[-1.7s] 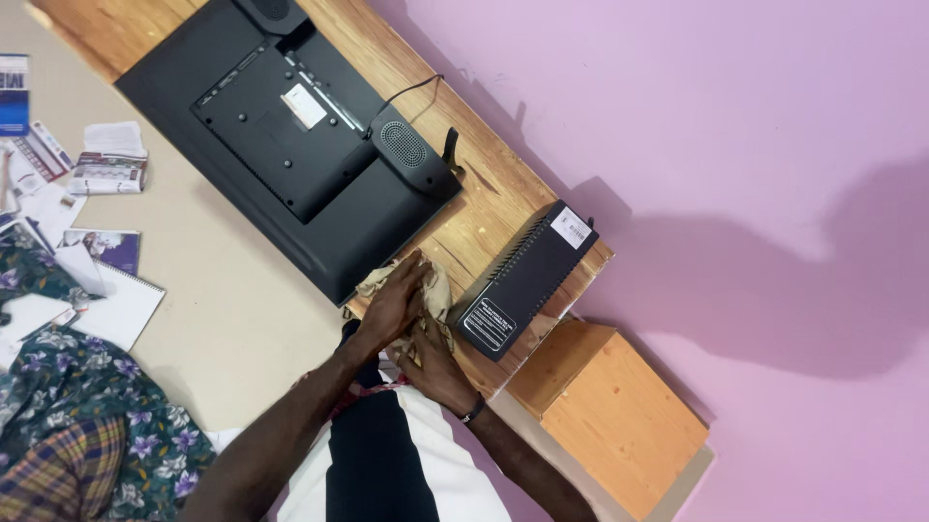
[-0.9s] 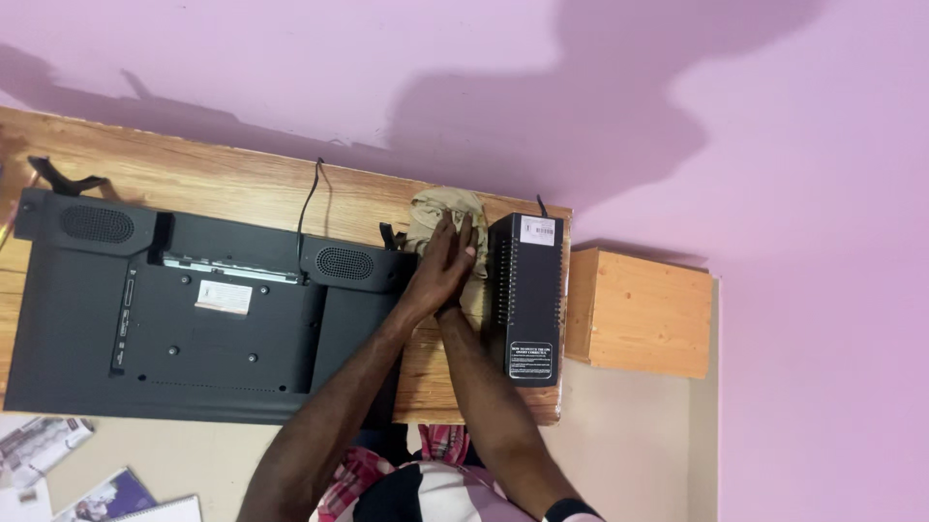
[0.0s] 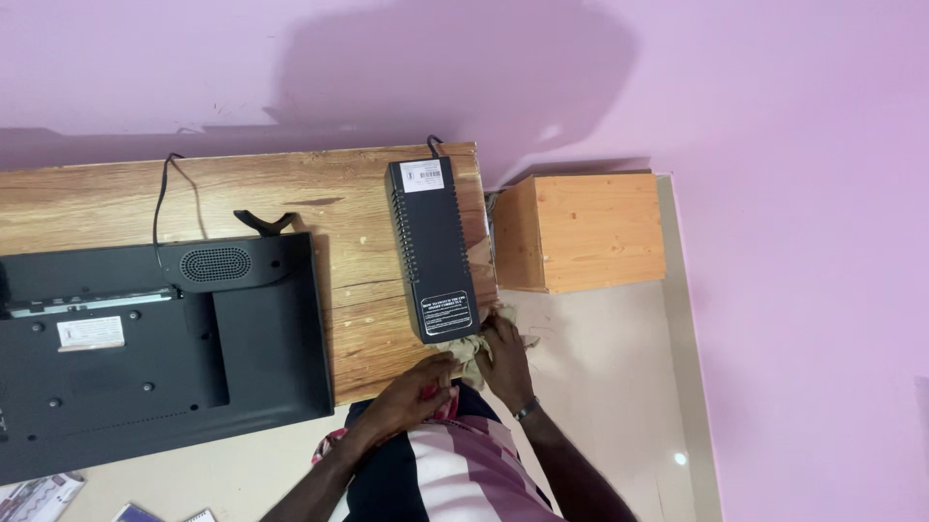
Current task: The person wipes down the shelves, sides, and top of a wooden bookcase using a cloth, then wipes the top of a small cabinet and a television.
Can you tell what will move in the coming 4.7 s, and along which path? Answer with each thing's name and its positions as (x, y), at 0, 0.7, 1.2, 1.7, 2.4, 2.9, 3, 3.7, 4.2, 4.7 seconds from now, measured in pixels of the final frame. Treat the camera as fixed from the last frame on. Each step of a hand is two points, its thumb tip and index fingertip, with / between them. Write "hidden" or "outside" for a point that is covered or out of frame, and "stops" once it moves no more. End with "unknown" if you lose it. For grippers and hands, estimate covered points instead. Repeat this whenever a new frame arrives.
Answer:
beige cleaning cloth: (472, 352) (476, 161) (492, 298) (397, 423) outside outside outside outside outside outside
left hand: (453, 394)/(454, 370) (552, 279)/(519, 237) (507, 377)/(495, 363) (396, 465)/(377, 434) outside outside outside outside outside outside
right hand: (481, 349)/(480, 324) (486, 174)/(470, 152) (510, 317)/(495, 296) (418, 421)/(404, 406) outside outside outside outside outside outside

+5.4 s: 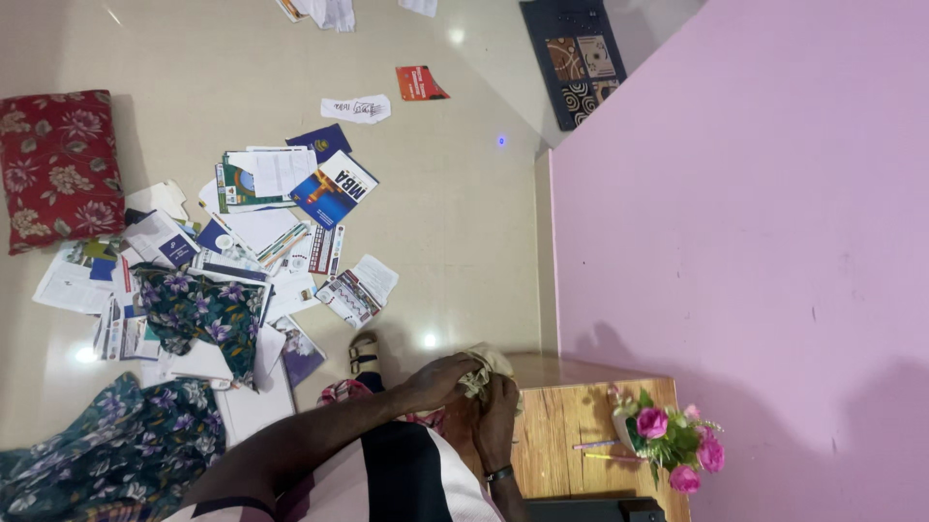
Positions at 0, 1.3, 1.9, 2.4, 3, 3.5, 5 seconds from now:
beige cleaning cloth: (483, 371) (437, 37) outside outside outside outside outside
left hand: (466, 390)/(482, 364) (430, 47)/(424, 37) outside outside outside outside outside
right hand: (477, 401)/(489, 373) (455, 35)/(447, 34) outside outside outside outside outside

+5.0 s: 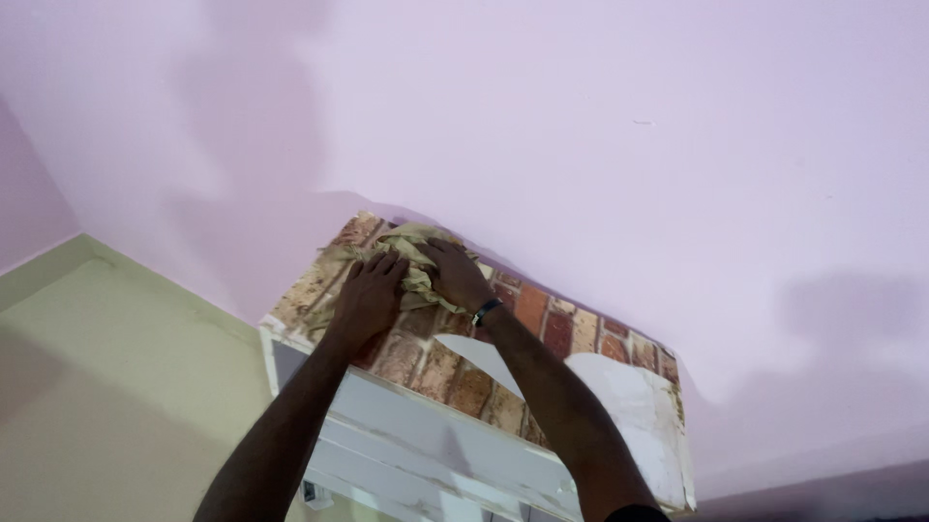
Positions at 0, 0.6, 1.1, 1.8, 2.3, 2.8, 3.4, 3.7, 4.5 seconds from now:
beige cleaning cloth: (406, 264) (608, 344) (641, 419) (421, 320) (610, 357) (636, 414) (352, 311) (364, 248) (602, 339)
left hand: (398, 288)/(401, 260) (592, 362)/(600, 337) (618, 447)/(626, 417) (395, 347)/(409, 316) (597, 368)/(604, 339) (611, 437)/(629, 407) (325, 338)/(342, 307) (342, 266)/(350, 239) (581, 358)/(597, 328)
right hand: (427, 267)/(419, 241) (623, 360)/(626, 333) (648, 459)/(654, 421) (432, 346)/(438, 311) (634, 377)/(635, 351) (656, 463)/(657, 436) (368, 353)/(364, 315) (374, 278)/(367, 242) (621, 357)/(623, 330)

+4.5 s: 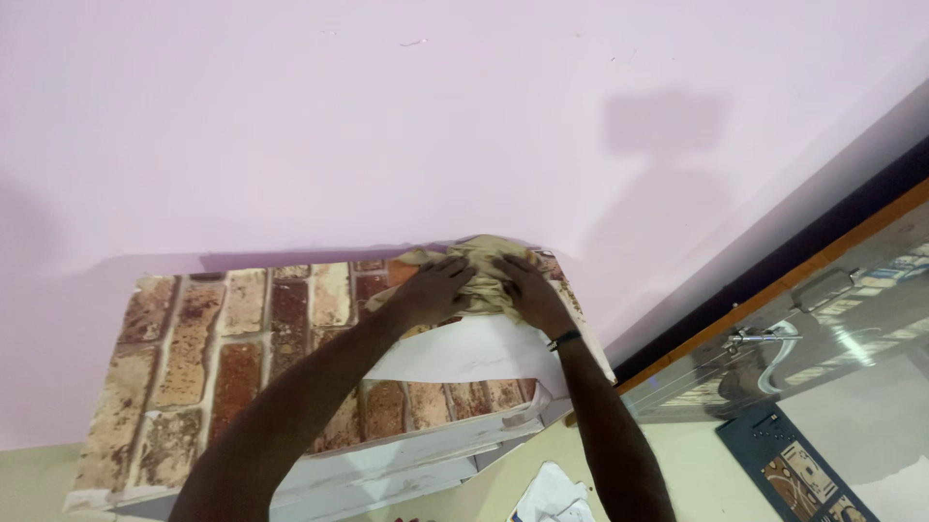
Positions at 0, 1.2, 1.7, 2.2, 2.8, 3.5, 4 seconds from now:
beige cleaning cloth: (480, 276) (180, 464) (440, 417) (600, 410) (529, 442) outside outside
left hand: (471, 304)/(472, 267) outside/(159, 480) (412, 463)/(427, 422) (583, 450)/(597, 419) (501, 467)/(516, 442) outside outside
right hand: (503, 284)/(494, 258) (213, 503)/(185, 465) (467, 455)/(457, 414) (612, 432)/(610, 403) (525, 456)/(538, 434) outside outside

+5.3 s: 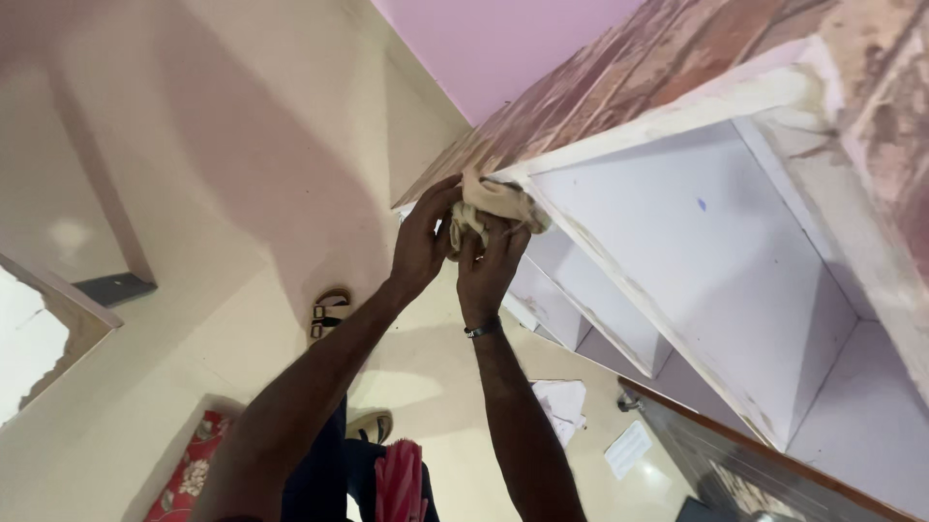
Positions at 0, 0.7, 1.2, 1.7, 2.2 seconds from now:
beige cleaning cloth: (491, 207) (409, 212) (428, 221) (487, 256) (551, 274)
left hand: (452, 224)/(462, 191) (396, 221)/(397, 201) (419, 237)/(419, 225) (467, 284)/(471, 272) (538, 290)/(538, 286)
right hand: (473, 231)/(484, 209) (406, 225)/(411, 213) (426, 237)/(427, 220) (478, 287)/(480, 273) (564, 304)/(568, 287)

